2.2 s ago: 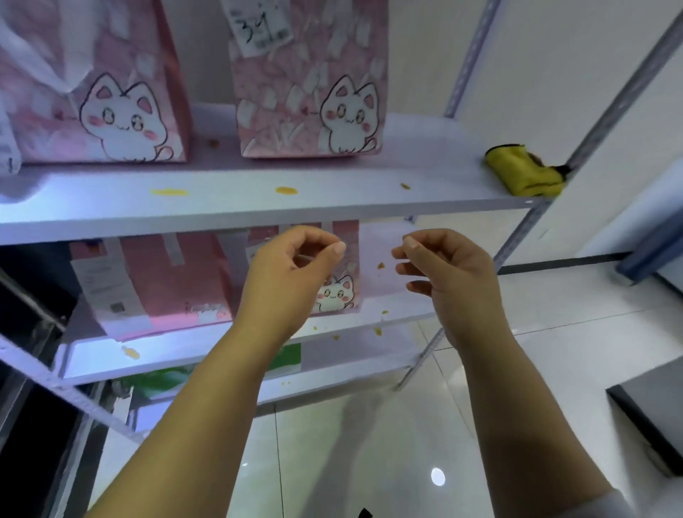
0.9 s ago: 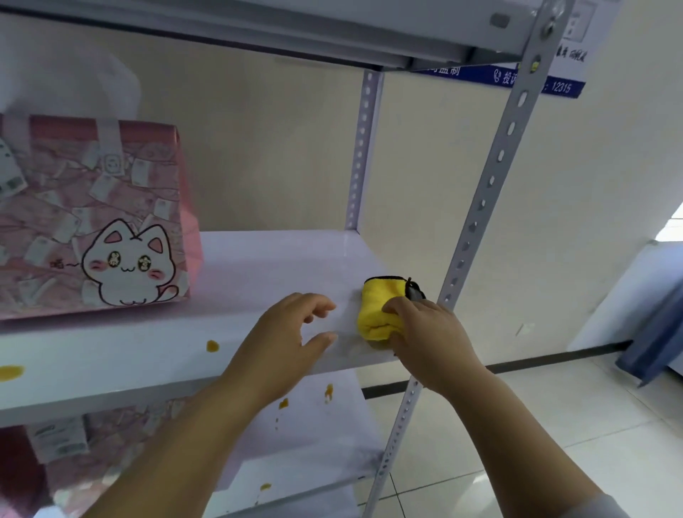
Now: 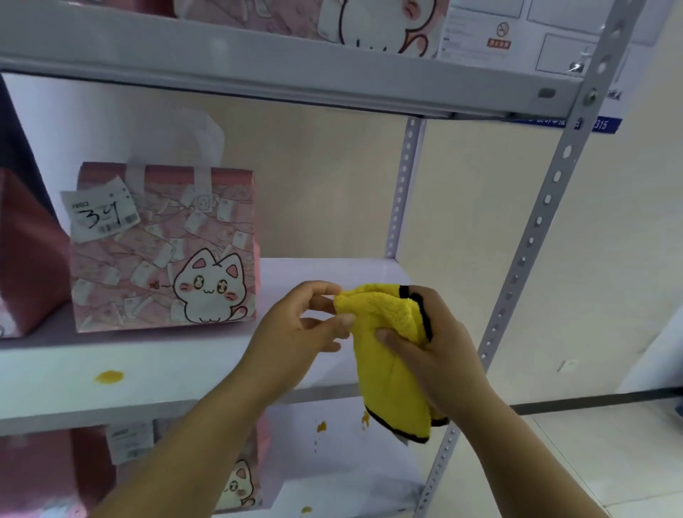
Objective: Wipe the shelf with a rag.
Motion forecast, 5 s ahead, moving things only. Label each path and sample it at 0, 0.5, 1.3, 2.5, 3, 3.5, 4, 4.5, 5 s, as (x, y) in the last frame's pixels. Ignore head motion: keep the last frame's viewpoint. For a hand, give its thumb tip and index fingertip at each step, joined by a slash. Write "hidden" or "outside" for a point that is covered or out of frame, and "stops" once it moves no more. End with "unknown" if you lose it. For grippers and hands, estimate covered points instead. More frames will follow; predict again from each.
yellow rag with black trim: (391, 352) (339, 362) (266, 373) (278, 375) (279, 374) (150, 380) (63, 395) (12, 409) (138, 335)
pink cat bag with label 39: (165, 248) (165, 248) (165, 248) (165, 248) (165, 248) (165, 248) (165, 248) (165, 248) (192, 245)
left hand: (351, 313)/(345, 291) (227, 374)/(229, 358) (178, 406)/(207, 390) (185, 400)/(206, 386) (170, 419)/(179, 393) outside/(3, 419) outside outside (85, 289)/(80, 273)
right hand: (376, 327)/(389, 293) (344, 361)/(352, 337) (236, 375)/(242, 345) (258, 376)/(266, 347) (277, 366)/(284, 342) (154, 365)/(175, 343) (83, 379)/(102, 350) (55, 405)/(61, 369) (164, 317)/(169, 284)

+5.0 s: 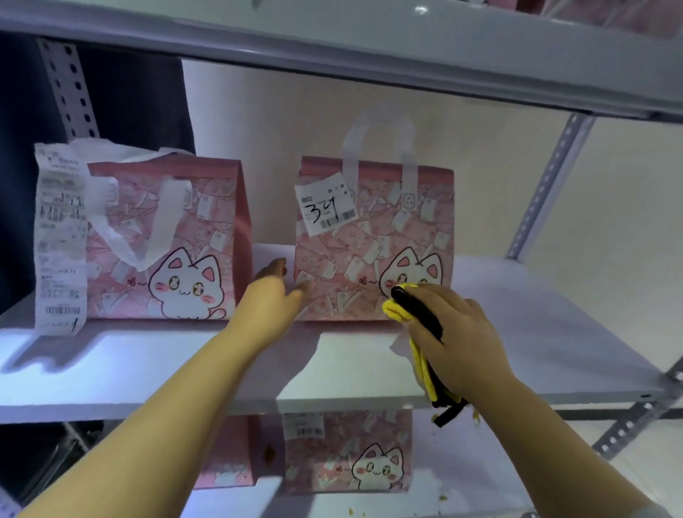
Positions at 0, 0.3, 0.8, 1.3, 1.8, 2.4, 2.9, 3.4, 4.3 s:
yellow rag with black trim: (420, 336) (454, 317) (538, 313) (478, 313) (330, 308) (298, 304) (266, 321) (278, 277) (283, 297)
pink cat bag with label 39: (374, 240) (392, 245) (482, 247) (471, 251) stops
pink cat bag with long receipt: (155, 237) (155, 237) (155, 237) (155, 237) (162, 236) (155, 226) (141, 214) stops
left hand: (308, 281)/(289, 264) (331, 278)/(329, 275) (443, 274)/(438, 274) (396, 291)/(400, 284) (222, 308)/(236, 290) (182, 294)/(187, 294) (182, 286)/(195, 278) (188, 308)/(198, 314) (185, 317)/(204, 310)
right hand: (410, 317)/(403, 284) (447, 308)/(446, 275) (529, 302)/(527, 274) (469, 308)/(461, 279) (312, 292)/(305, 274) (279, 292)/(281, 275) (249, 327)/(242, 307) (260, 280)/(261, 263) (272, 299)/(261, 282)

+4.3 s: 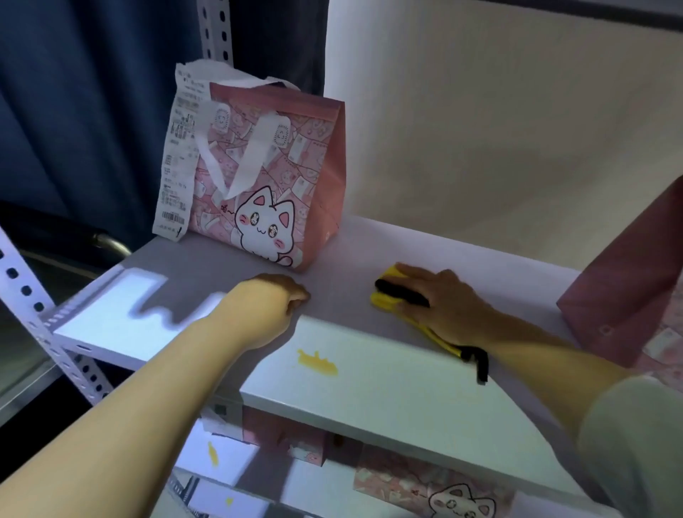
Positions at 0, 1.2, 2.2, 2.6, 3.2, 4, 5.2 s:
yellow rag with black trim: (406, 301) (375, 370) (303, 383) (392, 340) (241, 363) outside outside
left hand: (294, 297)/(311, 291) (186, 351)/(203, 335) (185, 348)/(206, 327) (191, 346)/(192, 335) (146, 356)/(152, 343) outside/(228, 485) outside
right hand: (393, 302)/(380, 275) (363, 348)/(370, 315) (294, 371)/(278, 337) (380, 318)/(382, 296) (234, 358)/(218, 327) outside/(382, 484) outside

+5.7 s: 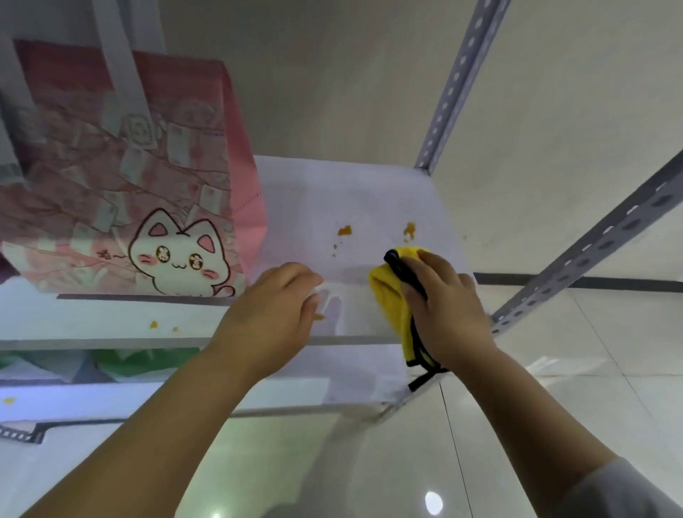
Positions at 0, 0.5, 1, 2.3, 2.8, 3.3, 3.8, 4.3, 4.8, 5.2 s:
yellow rag with black trim: (400, 299) (340, 315) (315, 340) (353, 247) (342, 244) (349, 274) (408, 263) (364, 268) (423, 226) (322, 216)
left hand: (312, 294)/(319, 276) (262, 343)/(272, 318) (247, 336)/(256, 343) (301, 317)/(293, 323) (300, 310)/(294, 323) (301, 312)/(300, 319) (299, 318)/(295, 327) (299, 324)/(293, 328) (300, 325)/(293, 333) (302, 310)/(299, 327)
right hand: (406, 280)/(403, 254) (333, 301)/(323, 276) (311, 341)/(291, 317) (339, 230)/(330, 214) (335, 235)/(326, 215) (348, 271)/(341, 242) (405, 254)/(412, 234) (359, 272)/(357, 243) (420, 222)/(429, 201) (307, 211)/(308, 194)

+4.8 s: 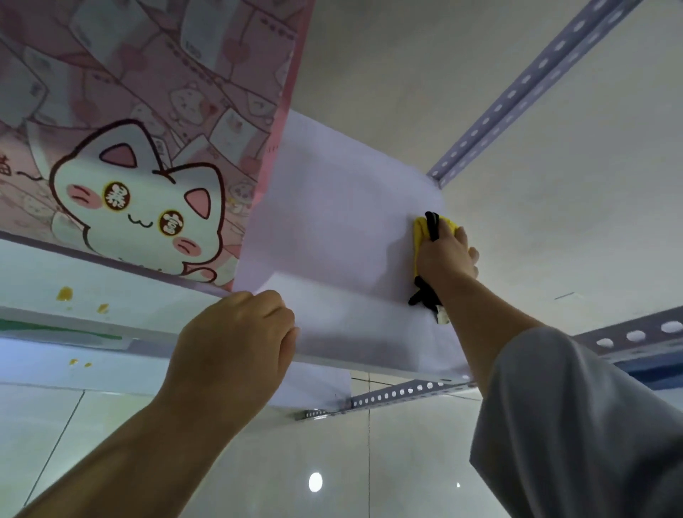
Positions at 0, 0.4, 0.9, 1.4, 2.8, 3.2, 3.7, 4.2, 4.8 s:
yellow rag with black trim: (429, 244) (331, 199) (383, 187) (344, 193) hidden hidden hidden outside (133, 429)
pink cat bag with small printed label: (139, 133) (139, 133) (139, 133) (139, 133) (139, 133) (139, 133) (92, 56) (384, 191) (398, 209)
left hand: (285, 335)/(275, 346) (294, 319)/(287, 340) (298, 334)/(289, 341) (297, 337)/(291, 341) unknown
right hand: (430, 239)/(442, 218) (318, 188)/(319, 166) (378, 173)/(382, 161) (347, 188)/(342, 162) unknown

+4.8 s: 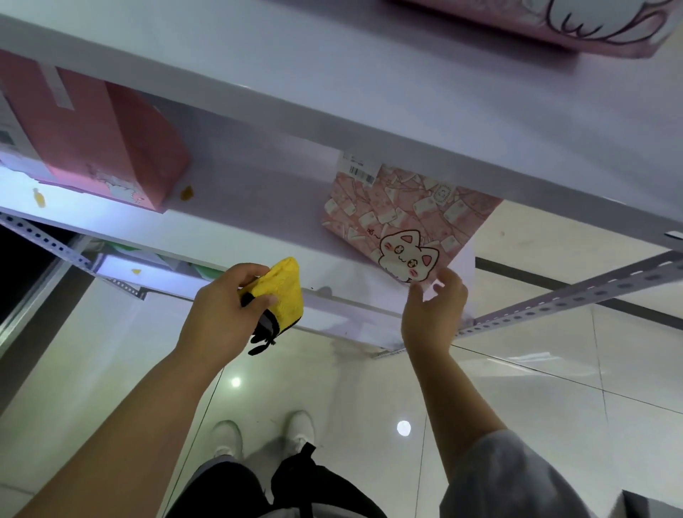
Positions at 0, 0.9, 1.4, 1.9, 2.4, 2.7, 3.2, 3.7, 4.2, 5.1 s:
yellow rag with black trim: (277, 299) (268, 281) (241, 246) (252, 241) (216, 231) (217, 221) (220, 220) (162, 223) (198, 176) (212, 201)
pink cat bag with small printed label: (406, 219) (318, 202) stops
plain pink bag with receipt: (85, 133) (85, 133) (85, 133) (85, 133) (85, 133) (81, 121) (74, 83) (65, 80) stops
left hand: (270, 293)/(269, 271) (194, 294)/(194, 278) (176, 275)/(185, 259) (151, 258)/(167, 233) (133, 220)/(133, 203) (145, 190)/(80, 160) (124, 155)/(83, 125) (129, 238)/(120, 226) (122, 218)/(125, 211) (123, 229)/(123, 224)
right hand: (417, 280)/(439, 267) (277, 278)/(293, 245) (232, 258)/(250, 246) (241, 250)/(263, 232) (209, 239)/(225, 225) (216, 225)/(226, 209) (217, 231)/(226, 212) (160, 226)/(164, 214) (189, 181)/(198, 161) (211, 208)/(209, 191)

